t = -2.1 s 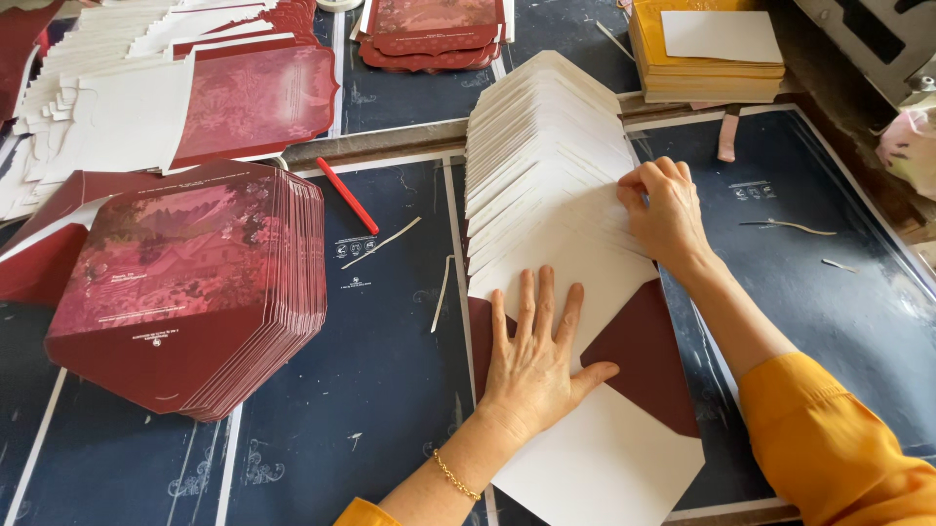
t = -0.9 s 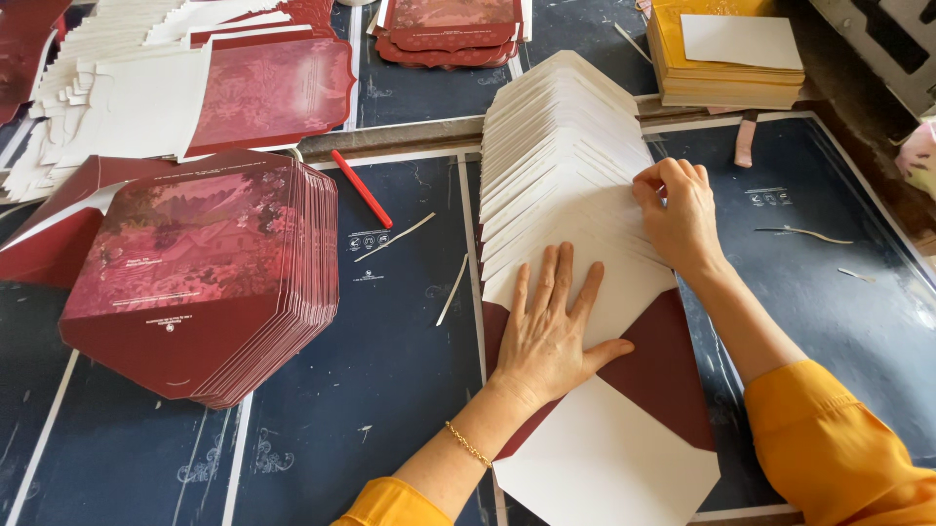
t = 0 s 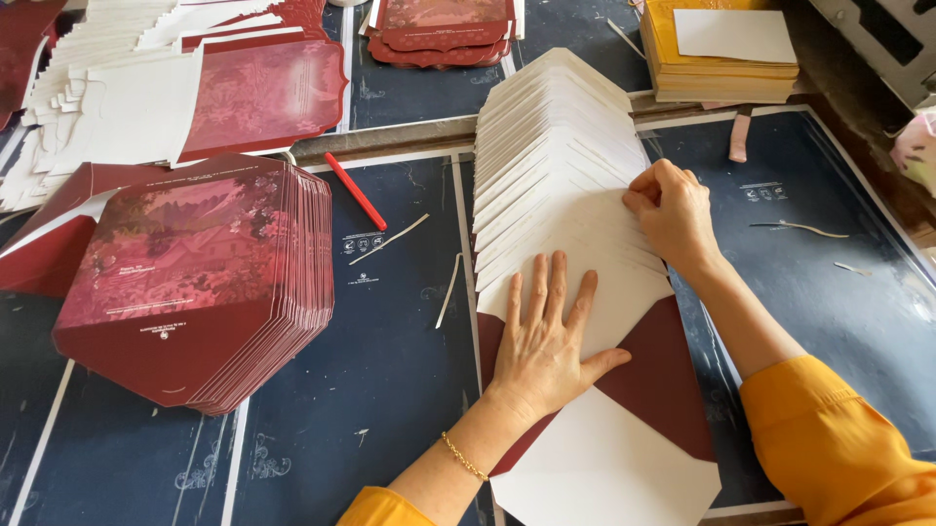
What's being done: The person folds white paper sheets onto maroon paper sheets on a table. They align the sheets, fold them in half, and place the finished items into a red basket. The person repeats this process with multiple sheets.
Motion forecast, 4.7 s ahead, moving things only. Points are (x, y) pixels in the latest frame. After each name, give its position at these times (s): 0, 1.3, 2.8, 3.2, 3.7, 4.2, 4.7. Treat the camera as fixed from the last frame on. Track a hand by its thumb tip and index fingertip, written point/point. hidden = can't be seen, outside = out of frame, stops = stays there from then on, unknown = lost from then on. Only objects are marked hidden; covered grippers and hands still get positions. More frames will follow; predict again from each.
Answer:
left hand: (635, 370)/(594, 281) (636, 378)/(598, 291) (635, 388)/(597, 300) (636, 387)/(598, 301) (639, 397)/(599, 308) (641, 393)/(597, 329) (641, 393)/(607, 313)
right hand: (635, 206)/(639, 201) (639, 178)/(643, 198) (592, 153)/(599, 165) (585, 132)/(573, 140) (580, 164)/(607, 182) (586, 163)/(587, 166) (587, 121)/(599, 138)

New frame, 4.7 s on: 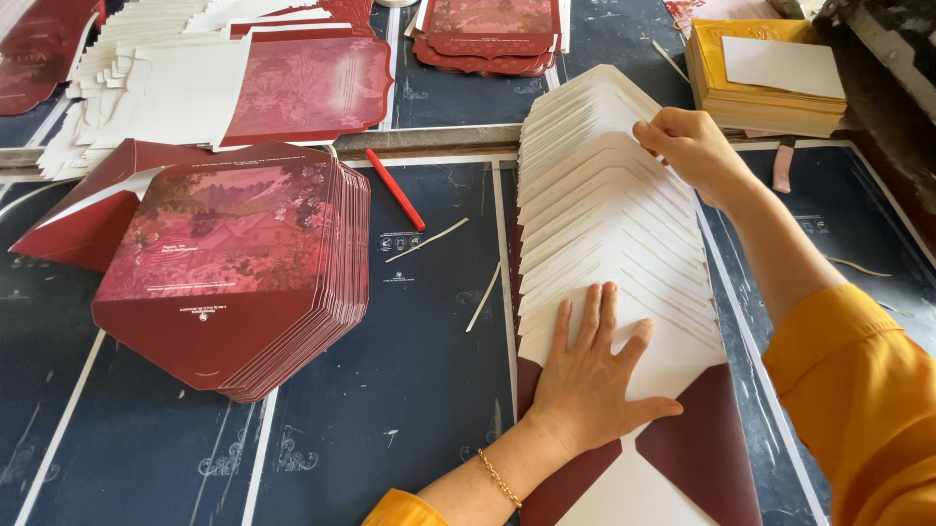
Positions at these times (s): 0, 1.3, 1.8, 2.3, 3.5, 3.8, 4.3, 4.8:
fanned stack of white and maroon envelopes: (620, 289) (619, 306) (618, 305) (620, 304) (618, 307) (619, 317) stops
left hand: (682, 415)/(647, 331) (687, 451)/(656, 356) (688, 452)/(655, 358) (688, 454)/(656, 357) (690, 462)/(658, 366) (689, 483)/(658, 383) stops
right hand: (638, 138)/(648, 156) (631, 190)/(652, 204) (641, 159)/(637, 164) (643, 157)/(644, 166) (634, 171)/(644, 191) (650, 177)/(658, 181) (632, 226)/(688, 208) (633, 224)/(676, 208)

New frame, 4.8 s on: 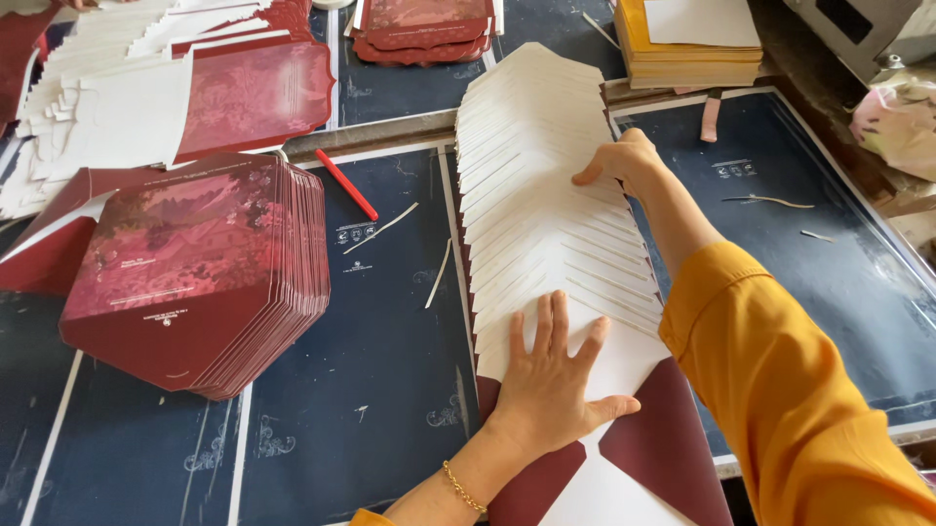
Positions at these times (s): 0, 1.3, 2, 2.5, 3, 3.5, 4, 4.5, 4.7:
fanned stack of white and maroon envelopes: (563, 278) (571, 235) (575, 239) (576, 240) (575, 241) (571, 247) (574, 249) (581, 275) (586, 274)
small blade with pink-wrapped handle: (709, 118) (709, 118) (709, 118) (709, 118) (709, 118) (709, 118) (684, 160) (703, 262) (663, 315)
left hand: (637, 416)/(602, 331) (640, 347)/(607, 275) (642, 361)/(608, 285) (642, 361)/(610, 285) (643, 362)/(610, 286) (650, 379)/(614, 299) (647, 380)/(614, 297) (650, 382)/(611, 310) (644, 385)/(609, 312)
right hand: (574, 190)/(613, 170) (608, 112)/(606, 117) (595, 119)/(603, 131) (612, 105)/(611, 110) (605, 107)/(612, 123) (643, 110)/(645, 110) (701, 198)/(703, 177) (720, 311)/(712, 290) (680, 363)/(667, 330)

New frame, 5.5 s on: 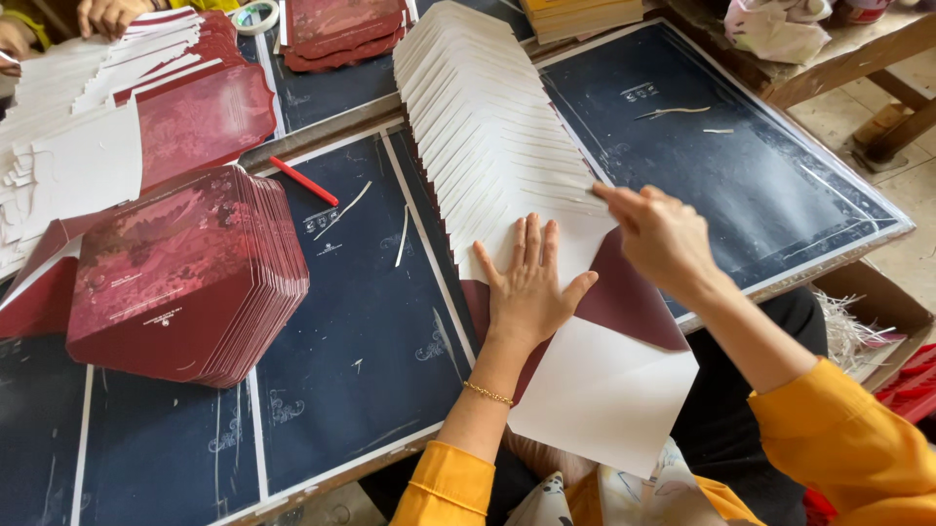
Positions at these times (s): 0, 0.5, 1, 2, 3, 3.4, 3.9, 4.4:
small blade with pink-wrapped handle: (594, 190) (573, 193) (575, 192) (562, 117) (544, 136) (522, 98) (499, 48) (518, 100)
bunch of white tape backing strips: hidden hidden (556, 180) (545, 132) (529, 151) (507, 112) (489, 50) (509, 119)
right hand: (616, 218)/(599, 202) (592, 220)/(579, 201) (590, 216)/(580, 197) (591, 143)/(577, 128) (563, 149)/(552, 143) (541, 120)/(530, 106) (531, 69)/(509, 55) (557, 109)/(528, 101)

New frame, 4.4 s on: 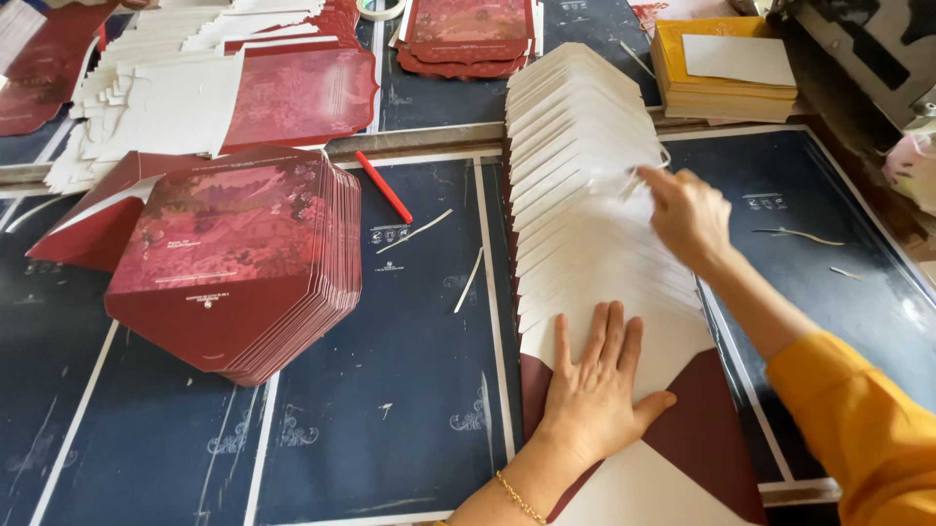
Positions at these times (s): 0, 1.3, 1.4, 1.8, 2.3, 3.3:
small blade with pink-wrapped handle: (633, 172) (580, 258) (589, 283) (548, 277) (537, 264) (629, 138)
bunch of white tape backing strips: (614, 186) (594, 294) (596, 310) (546, 302) (539, 296) (638, 173)
left hand: (674, 403)/(636, 324) (684, 445)/(649, 364) (686, 447)/(649, 363) (685, 446)/(646, 364) (685, 446)/(646, 364) (677, 453)/(650, 371)
right hand: (671, 192)/(641, 174) (639, 282)/(583, 275) (646, 295)/(593, 286) (586, 295)/(552, 278) (581, 282)/(544, 261) (665, 194)/(622, 155)

